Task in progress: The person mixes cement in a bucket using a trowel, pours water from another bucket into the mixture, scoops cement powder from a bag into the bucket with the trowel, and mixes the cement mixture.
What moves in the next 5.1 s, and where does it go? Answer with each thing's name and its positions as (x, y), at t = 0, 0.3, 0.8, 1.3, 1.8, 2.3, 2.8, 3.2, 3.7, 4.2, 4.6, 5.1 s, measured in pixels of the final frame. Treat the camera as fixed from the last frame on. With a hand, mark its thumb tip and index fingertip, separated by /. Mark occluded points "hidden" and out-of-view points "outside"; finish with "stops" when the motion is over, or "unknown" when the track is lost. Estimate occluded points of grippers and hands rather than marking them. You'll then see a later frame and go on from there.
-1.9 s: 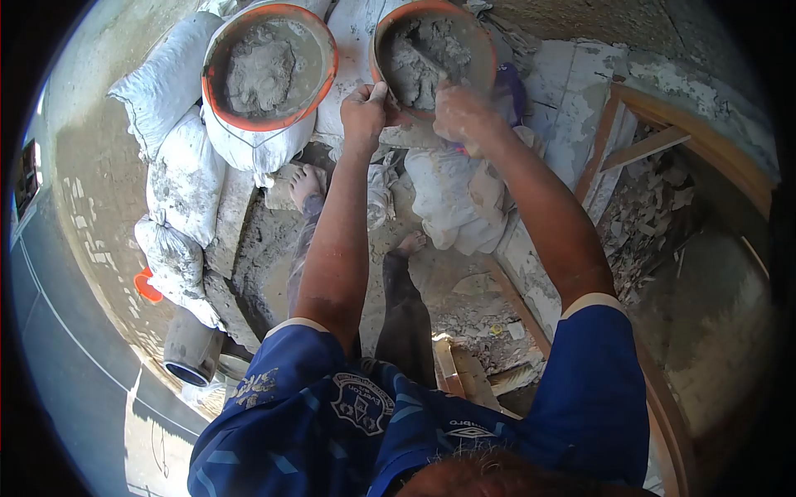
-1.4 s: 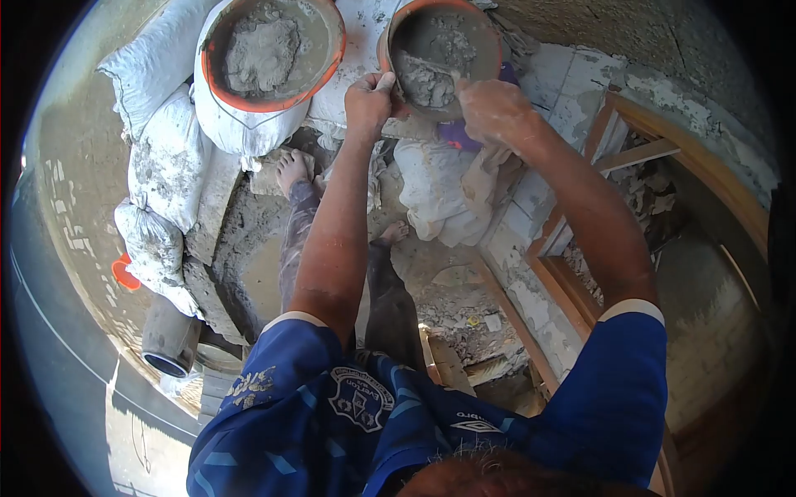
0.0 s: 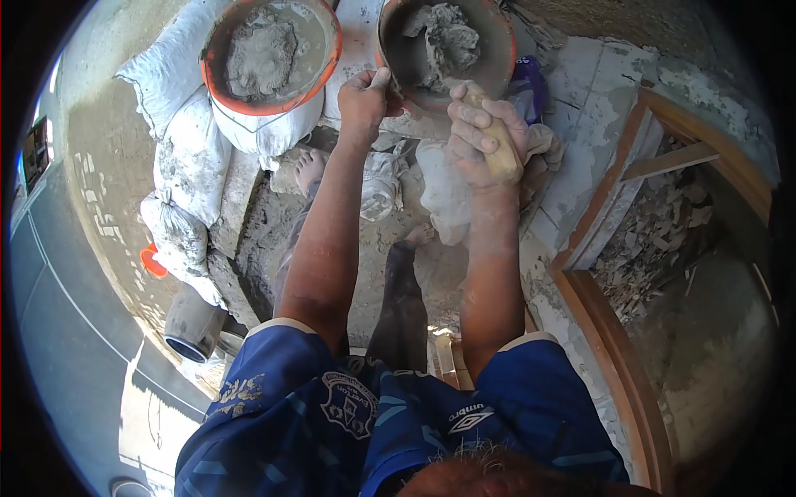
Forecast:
wooden-handled trowel: (470, 97) (451, 84) (467, 86) (479, 51) (490, 20) (483, 99) (429, 97) (453, 88) (445, 77) (456, 75) (432, 54) (490, 43)
orange bucket of dark mortar: (446, 52) (445, 51) (443, 46) (441, 46) (440, 50) (434, 55) (447, 50) (446, 47) (445, 45) (442, 46) (439, 44) (431, 57)
right hand: (493, 103)/(469, 91) (448, 121)/(451, 104) (477, 128)/(484, 114) (494, 89)/(498, 81) (527, 64)/(523, 50) (497, 116)/(494, 114) (452, 103)/(431, 92) (444, 107)/(439, 101) (451, 119)/(458, 113) (480, 115)/(483, 107) (469, 87)/(469, 75) (511, 82)/(515, 79)

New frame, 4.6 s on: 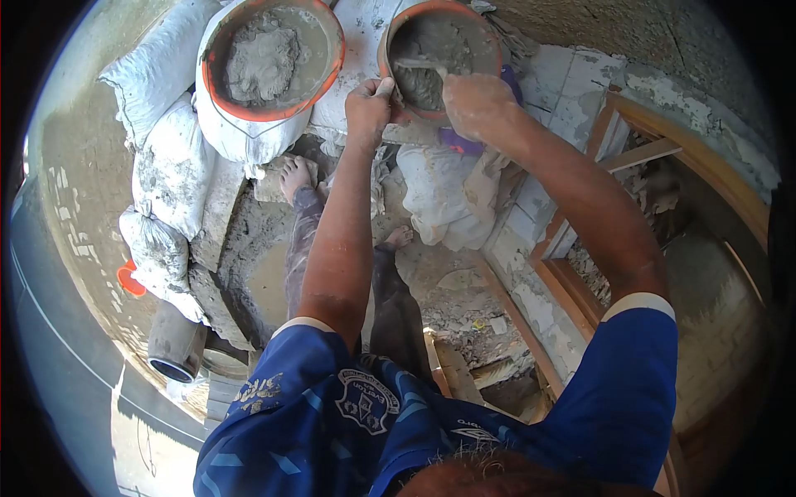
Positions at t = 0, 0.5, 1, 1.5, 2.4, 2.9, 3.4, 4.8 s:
wooden-handled trowel: (439, 70) (483, 59) (478, 110) (436, 105) (460, 88) (461, 110) (441, 113) (501, 181)
orange bucket of dark mortar: (442, 60) (433, 71) (434, 68) (444, 71) (447, 63) (443, 73) (431, 81) (446, 77)
right hand: (472, 100)/(471, 89) (500, 94)/(504, 91) (484, 128)/(483, 126) (448, 110)/(438, 105) (473, 117)/(477, 107) (449, 154)/(466, 141) (441, 158)/(452, 149) (475, 212)/(480, 204)

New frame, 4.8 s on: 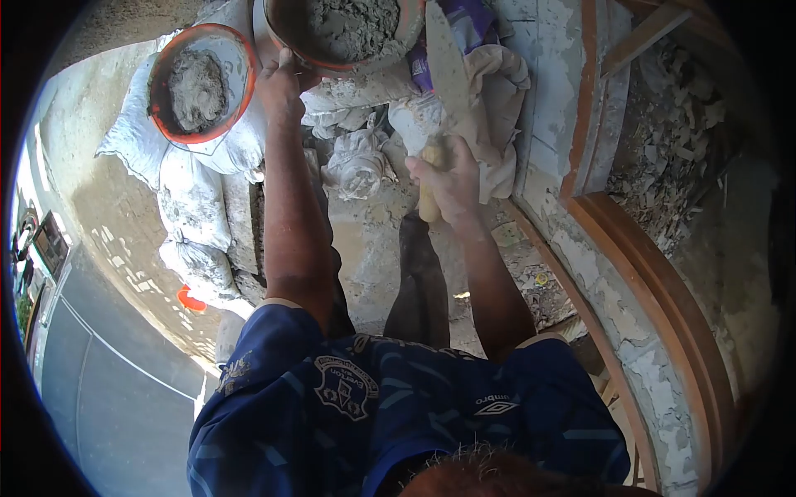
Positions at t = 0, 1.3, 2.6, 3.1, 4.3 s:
wooden-handled trowel: (448, 106) (420, 163) (389, 76) (401, 1) (416, 29)
orange bucket of dark mortar: (345, 22) (339, 15) (284, 37) (271, 62) (302, 13)
right hand: (421, 153)/(432, 141) (431, 188)/(441, 189) (411, 116)/(432, 110) outside (418, 94)/(432, 73)

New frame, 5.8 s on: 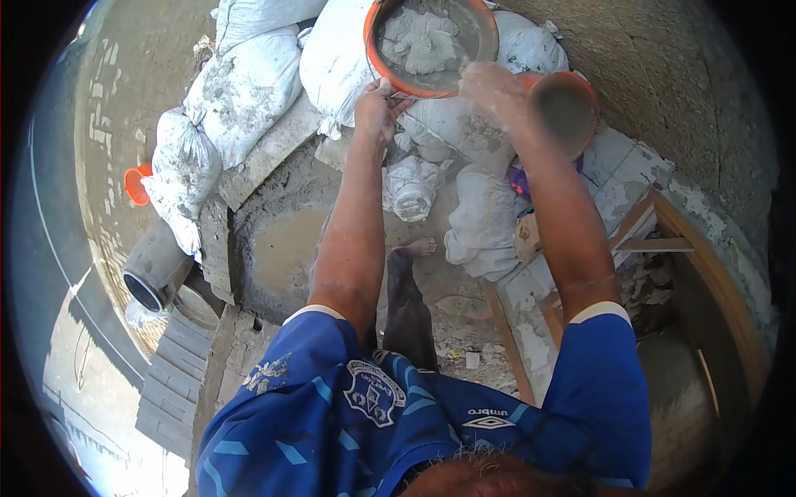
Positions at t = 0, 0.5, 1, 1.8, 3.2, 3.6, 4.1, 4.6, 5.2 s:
wooden-handled trowel: (463, 60) (476, 46) (484, 35) (464, 15) (484, 50) (458, 75) (459, 81) (435, 40) (448, 29)
left hand: (386, 77)/(394, 79) (378, 69)/(387, 69) (376, 60)/(387, 64) (377, 61)/(384, 64) (379, 57)/(391, 65) (382, 58)/(392, 65) (381, 59)/(391, 66) (378, 56)/(386, 62) (376, 56)/(383, 62)
right hand: (469, 86)/(470, 86) (478, 75)/(482, 75) (484, 53)/(490, 59) (474, 40)/(477, 40) (509, 77)/(506, 73) (453, 90)/(458, 89) (454, 96)/(456, 93) (452, 77)/(457, 65) (453, 55)/(456, 47)

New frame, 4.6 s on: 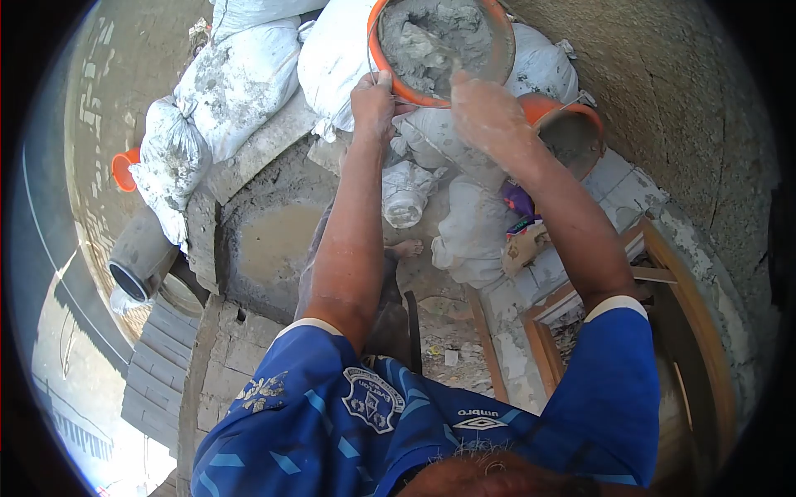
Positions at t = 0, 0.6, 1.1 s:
wooden-handled trowel: (450, 62) (464, 48) (453, 40)
right hand: (464, 106)/(470, 92) (467, 78)/(470, 68) (469, 74)/(472, 68)

